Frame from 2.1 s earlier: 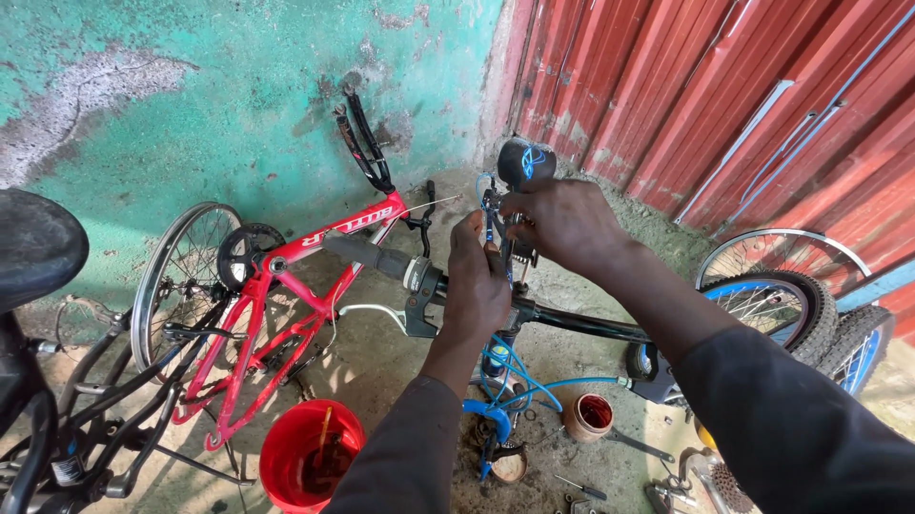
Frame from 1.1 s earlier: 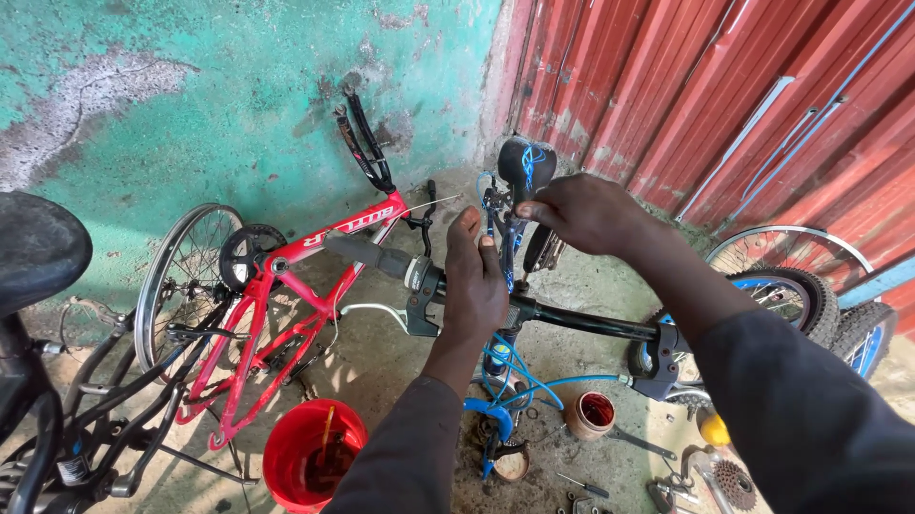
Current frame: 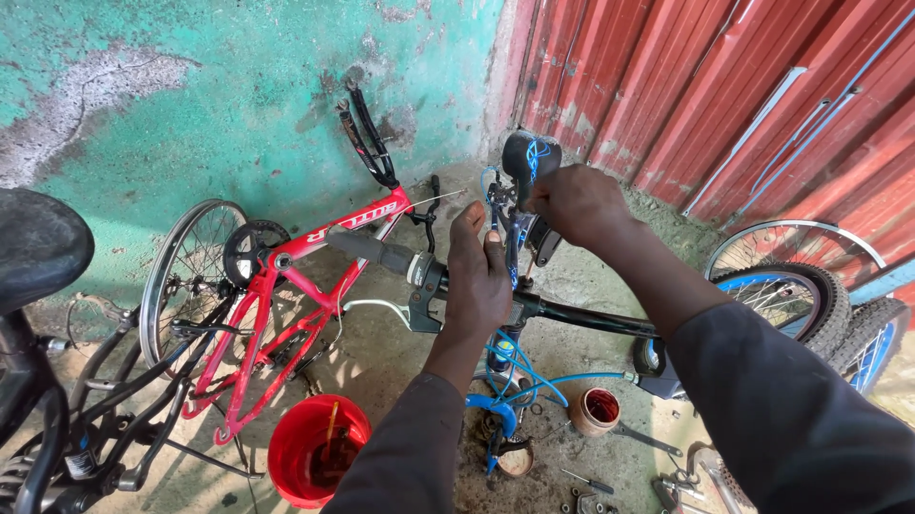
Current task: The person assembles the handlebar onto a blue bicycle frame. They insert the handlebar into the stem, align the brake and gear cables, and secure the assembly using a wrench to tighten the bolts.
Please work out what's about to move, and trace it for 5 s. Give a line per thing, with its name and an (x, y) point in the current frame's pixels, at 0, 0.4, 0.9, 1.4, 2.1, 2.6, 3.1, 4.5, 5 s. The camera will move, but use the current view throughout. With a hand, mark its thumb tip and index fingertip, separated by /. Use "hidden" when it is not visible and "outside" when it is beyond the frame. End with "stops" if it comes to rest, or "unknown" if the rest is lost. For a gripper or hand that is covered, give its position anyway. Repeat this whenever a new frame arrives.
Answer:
black folding hex key multi-tool: (542, 237) (549, 253) (548, 277) (544, 284) (532, 247) (551, 263) (529, 292) (487, 271) (537, 246)
blue bicycle frame with black handlebar and saddle: (512, 300) (509, 299) (511, 299) (501, 299) (497, 296) stops
left hand: (486, 236)/(477, 205) (486, 235)/(479, 206) (481, 232)/(481, 206) (433, 227)/(422, 255) (413, 227)/(411, 252) (402, 218)/(413, 250) (416, 231)/(416, 254) stops
right hand: (531, 202)/(536, 207) (548, 267)/(550, 214) (553, 305)/(519, 260) (558, 304)/(508, 275) (511, 225)/(533, 234) (546, 282)/(551, 234) (544, 321)/(508, 273) (484, 309)/(494, 276) (525, 221)/(534, 228)

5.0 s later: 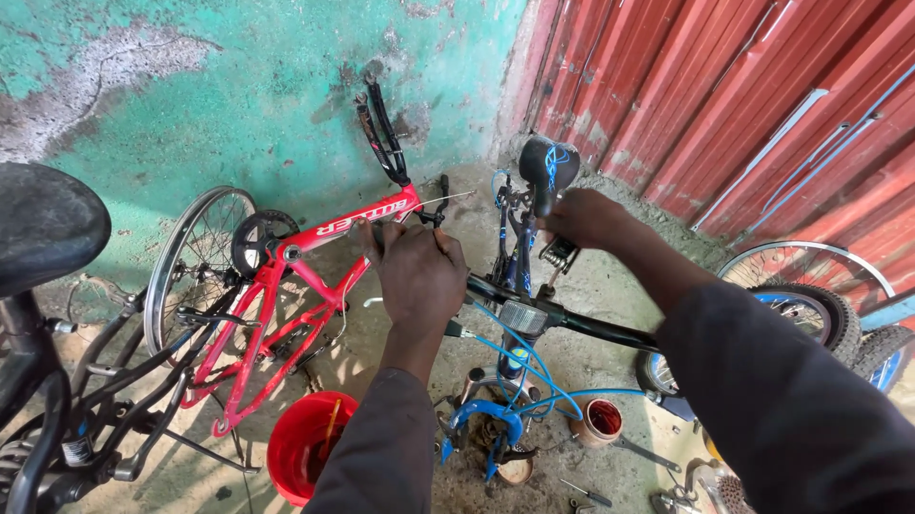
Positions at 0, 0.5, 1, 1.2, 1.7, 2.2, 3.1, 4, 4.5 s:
black folding hex key multi-tool: (559, 253) (577, 291) (510, 260) (506, 250) (550, 253) (549, 256) (575, 268) (605, 275) (616, 285)
blue bicycle frame with black handlebar and saddle: (519, 303) (527, 304) (524, 305) (525, 304) (524, 304) (523, 302) (521, 302) (539, 305) (549, 320)
left hand: (438, 229)/(439, 255) (442, 222)/(445, 255) (442, 222)/(443, 254) (444, 225)/(448, 253) (443, 231)/(441, 254) (444, 232)/(441, 254) (448, 230)/(440, 247) (486, 263)/(443, 249) (527, 308)/(475, 274)
right hand: (548, 227)/(556, 234) (613, 324)/(605, 310) (488, 288)/(498, 255) (487, 241)/(490, 242) (516, 222)/(519, 245) (529, 262)/(540, 254) (555, 269)/(594, 275) (584, 269)/(581, 268) (592, 266)/(595, 278)

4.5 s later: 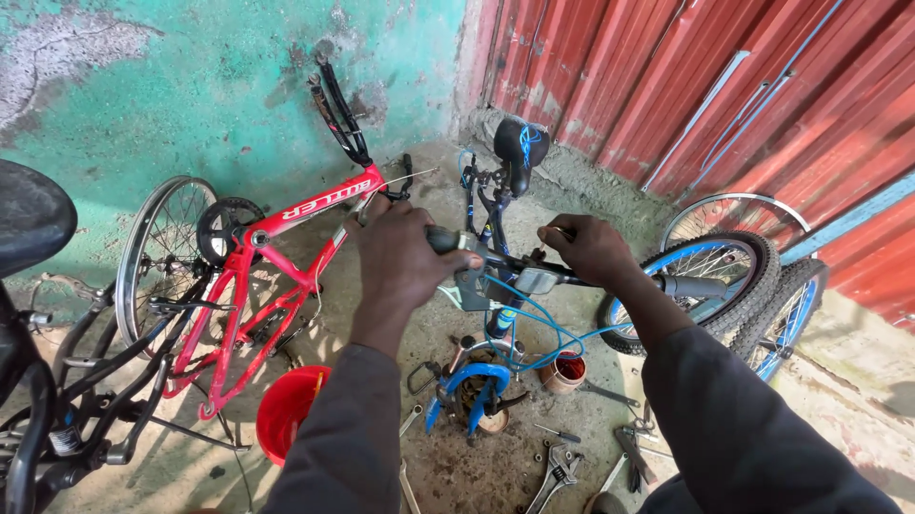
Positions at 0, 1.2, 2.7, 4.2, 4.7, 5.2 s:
black folding hex key multi-tool: (563, 238) (577, 212) (543, 475) stops
blue bicycle frame with black handlebar and saddle: (503, 271) (508, 267) (523, 276) (511, 281) (528, 286) (538, 282)
left hand: (482, 262)/(435, 236) (458, 256)/(418, 222) (442, 264)/(402, 229) (416, 319)/(402, 218) (476, 319)/(426, 235) (502, 317)/(485, 286)
right hand: (541, 223)/(545, 234) (562, 179)/(573, 195) (618, 287)/(641, 282) (644, 338)/(660, 268) (652, 340)/(669, 275) (641, 312)/(660, 267)

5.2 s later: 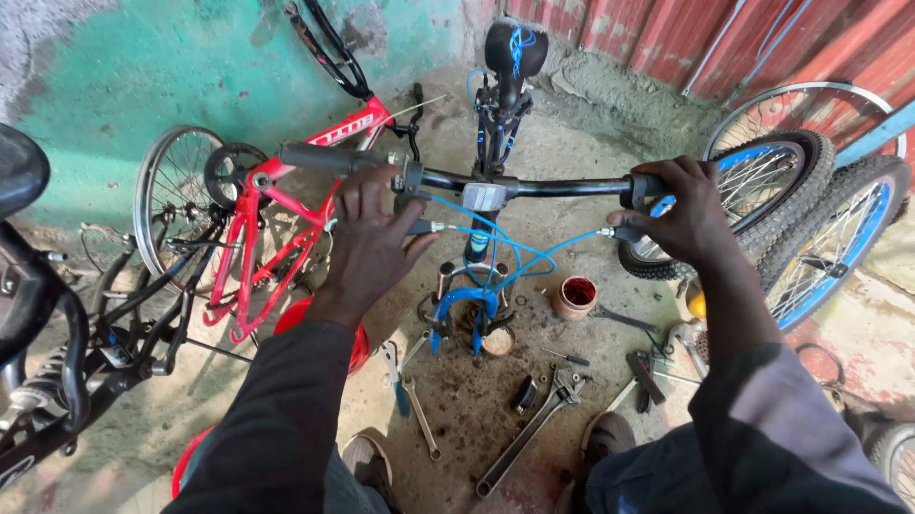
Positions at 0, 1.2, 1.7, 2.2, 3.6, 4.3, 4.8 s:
blue bicycle frame with black handlebar and saddle: (486, 196) (486, 188) (508, 197) (529, 206) (454, 201) (391, 232) (378, 235)
left hand: (444, 234)/(420, 202) (405, 193)/(397, 152) (437, 211)/(434, 172) (494, 240)/(491, 157) (425, 230)/(407, 209) (306, 266)/(293, 261) (259, 265)/(259, 272)
right hand: (608, 223)/(635, 171) (598, 183)/(637, 158) (640, 185)/(672, 154) (676, 201)/(696, 187) (510, 194)/(557, 145) (487, 211)/(486, 201) (481, 234)/(480, 226)

